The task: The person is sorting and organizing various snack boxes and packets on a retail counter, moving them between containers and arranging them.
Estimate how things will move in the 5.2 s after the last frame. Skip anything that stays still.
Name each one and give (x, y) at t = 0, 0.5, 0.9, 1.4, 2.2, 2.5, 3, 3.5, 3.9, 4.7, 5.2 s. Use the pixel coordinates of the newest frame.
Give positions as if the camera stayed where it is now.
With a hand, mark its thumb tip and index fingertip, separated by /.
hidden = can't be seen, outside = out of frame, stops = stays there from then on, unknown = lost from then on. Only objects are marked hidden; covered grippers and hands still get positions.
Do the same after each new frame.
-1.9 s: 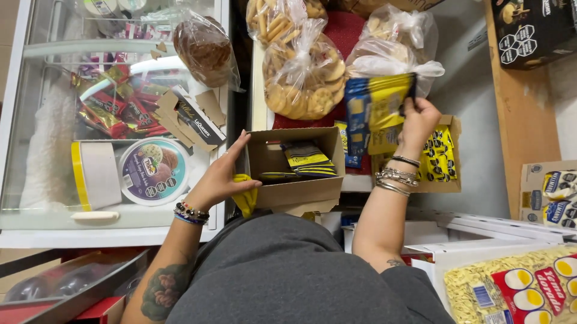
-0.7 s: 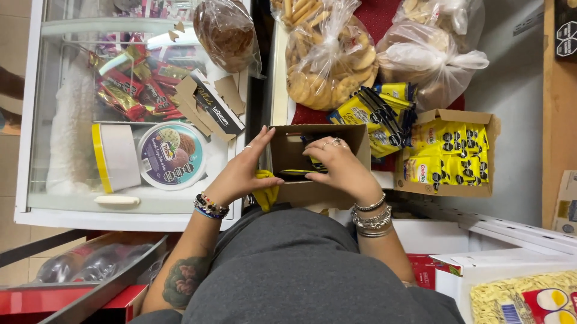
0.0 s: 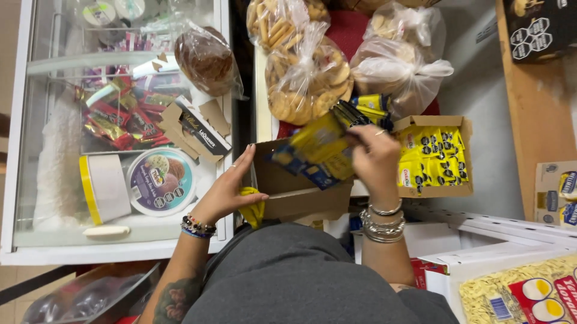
yellow cardboard cheese box: (302, 176) (303, 176) (306, 177) (306, 177) (295, 178) (299, 144) (305, 190) (297, 174) (276, 175) (289, 176) (295, 168)
yellow cleaning cloth: (252, 207) (252, 205) (246, 201) (251, 188) (403, 142) (381, 156) (409, 186) (422, 176) (320, 165) (311, 133) (382, 130)
bunch of yellow-blue cheese packets: (317, 151) (360, 65) (357, 76) (364, 79) stops
left hand: (268, 200)/(255, 143) (266, 199)/(256, 145) (256, 190)/(248, 175) (231, 161)/(236, 165) (247, 191)/(246, 177) (241, 203)/(232, 142) (265, 274)/(206, 257) (268, 244)/(230, 203) (266, 232)/(246, 168) (280, 234)/(261, 174) (282, 224)/(237, 152)
right hand: (354, 139)/(344, 135) (377, 71)/(384, 67) (372, 86)/(398, 66) (341, 117)/(327, 100) (420, 148)/(441, 140) (382, 156)/(402, 143) (405, 204)/(422, 179) (405, 195)/(424, 183) (314, 186)/(323, 154) (316, 168)/(315, 145) (368, 170)/(381, 144)

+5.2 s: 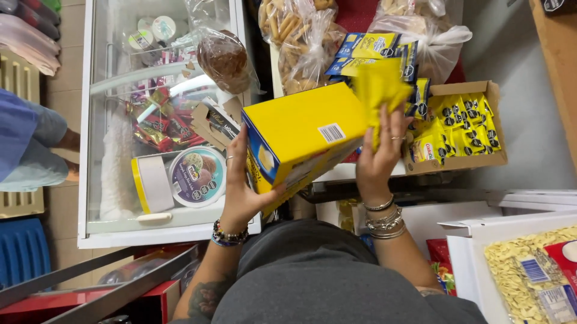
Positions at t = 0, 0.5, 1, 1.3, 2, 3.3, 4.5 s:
yellow cardboard cheese box: (302, 140) (293, 140) (290, 143) (298, 148) (317, 161) (313, 156) (314, 150)
yellow cleaning cloth: (380, 93) (354, 99) (373, 119) (364, 113) hidden (309, 160) (282, 170)
left hand: (289, 186)/(243, 124) (261, 161)/(231, 127) (228, 150)/(251, 135) (238, 144)/(261, 148) (252, 140)/(275, 171) (292, 192)/(264, 135) (285, 185)/(263, 136)
right hand: (370, 134)/(382, 107) (329, 145)/(349, 118) (373, 134)/(375, 106) (366, 139)/(372, 96) (360, 129)/(352, 130) (306, 162)/(308, 148) (278, 178)/(283, 176)

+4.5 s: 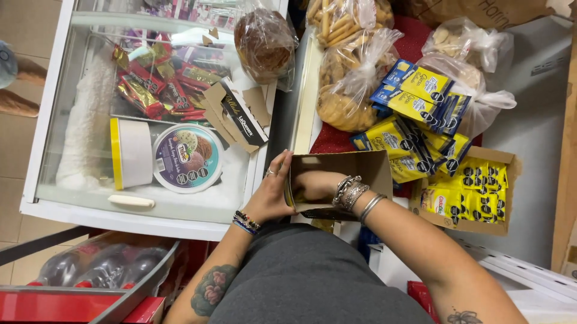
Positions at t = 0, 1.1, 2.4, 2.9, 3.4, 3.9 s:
yellow cardboard cheese box: (339, 182) (342, 184) (344, 207) stops
yellow cleaning cloth: (298, 191) hidden (360, 216) (328, 249) (348, 223) (331, 212)
left hand: (299, 210)/(291, 154) (310, 211)/(297, 151) (334, 203)/(334, 185) (317, 208)/(333, 190) (330, 212)/(318, 161) (315, 230)/(328, 209)
right hand: (293, 200)/(295, 196) (337, 189)/(337, 190) (390, 231)/(364, 200) (368, 259)/(323, 226) (370, 215)/(365, 185) (339, 222)/(346, 214)

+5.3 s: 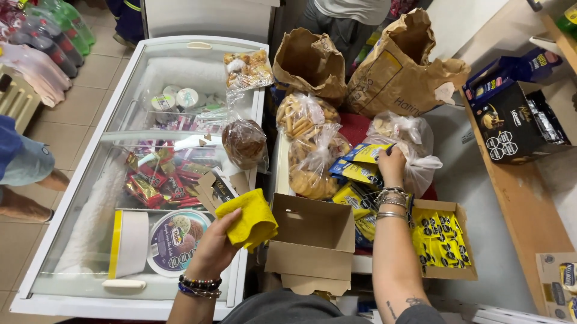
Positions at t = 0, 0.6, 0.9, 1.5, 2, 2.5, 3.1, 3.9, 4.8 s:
yellow cleaning cloth: (249, 219) (244, 218) (272, 230) (326, 265) (334, 268) (328, 282) (281, 233) (295, 243) (272, 260)
yellow-blue grated cheese packet: (368, 153) (261, 233) (285, 241) (320, 234) (310, 227) (335, 228) (313, 258) (295, 221) (282, 231)
left hand: (239, 211)/(247, 207) (245, 218)/(249, 194) (278, 247)/(270, 213) (328, 292)/(339, 251) (341, 299)/(354, 263) (311, 280)/(336, 268) (293, 250)/(283, 227) (299, 249)/(290, 207) (247, 229)/(291, 228)
right hand: (383, 150)/(386, 154) (263, 285)/(264, 243) (295, 258)/(290, 217) (344, 245)/(314, 221) (353, 222)/(322, 204) (361, 217)/(328, 205) (354, 238)/(325, 212) (293, 263)/(297, 242) (276, 299)/(254, 284)

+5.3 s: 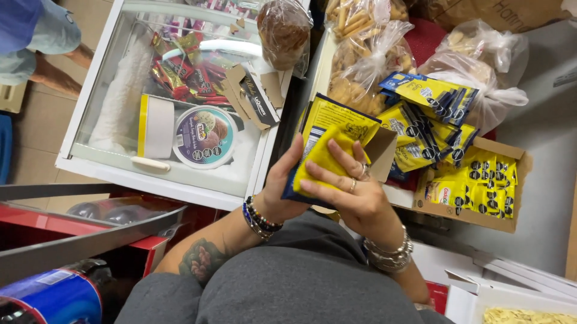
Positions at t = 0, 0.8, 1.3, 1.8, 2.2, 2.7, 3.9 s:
yellow cleaning cloth: (326, 164) (396, 205) (372, 239) (413, 202) (395, 203) (440, 156) (496, 184)
yellow-blue grated cheese packet: (332, 144) (330, 159) (329, 162) (372, 144) (359, 168) (360, 162) hidden
yellow-blue grated cheese packet: hidden hidden hidden (418, 88) (418, 88) (420, 90) (404, 128)
left hand: (298, 130)/(342, 128) (308, 143)/(338, 137) (317, 149)/(335, 155) (358, 153)/(360, 144) (356, 166)/(351, 159) (389, 101)/(405, 77) (371, 106)/(414, 108)
right hand: (327, 196)/(300, 186) (396, 167)/(382, 183) (349, 220)/(344, 227) (401, 171)/(403, 175) (388, 168)/(385, 178) (449, 156)/(461, 148) (507, 212)/(545, 208)

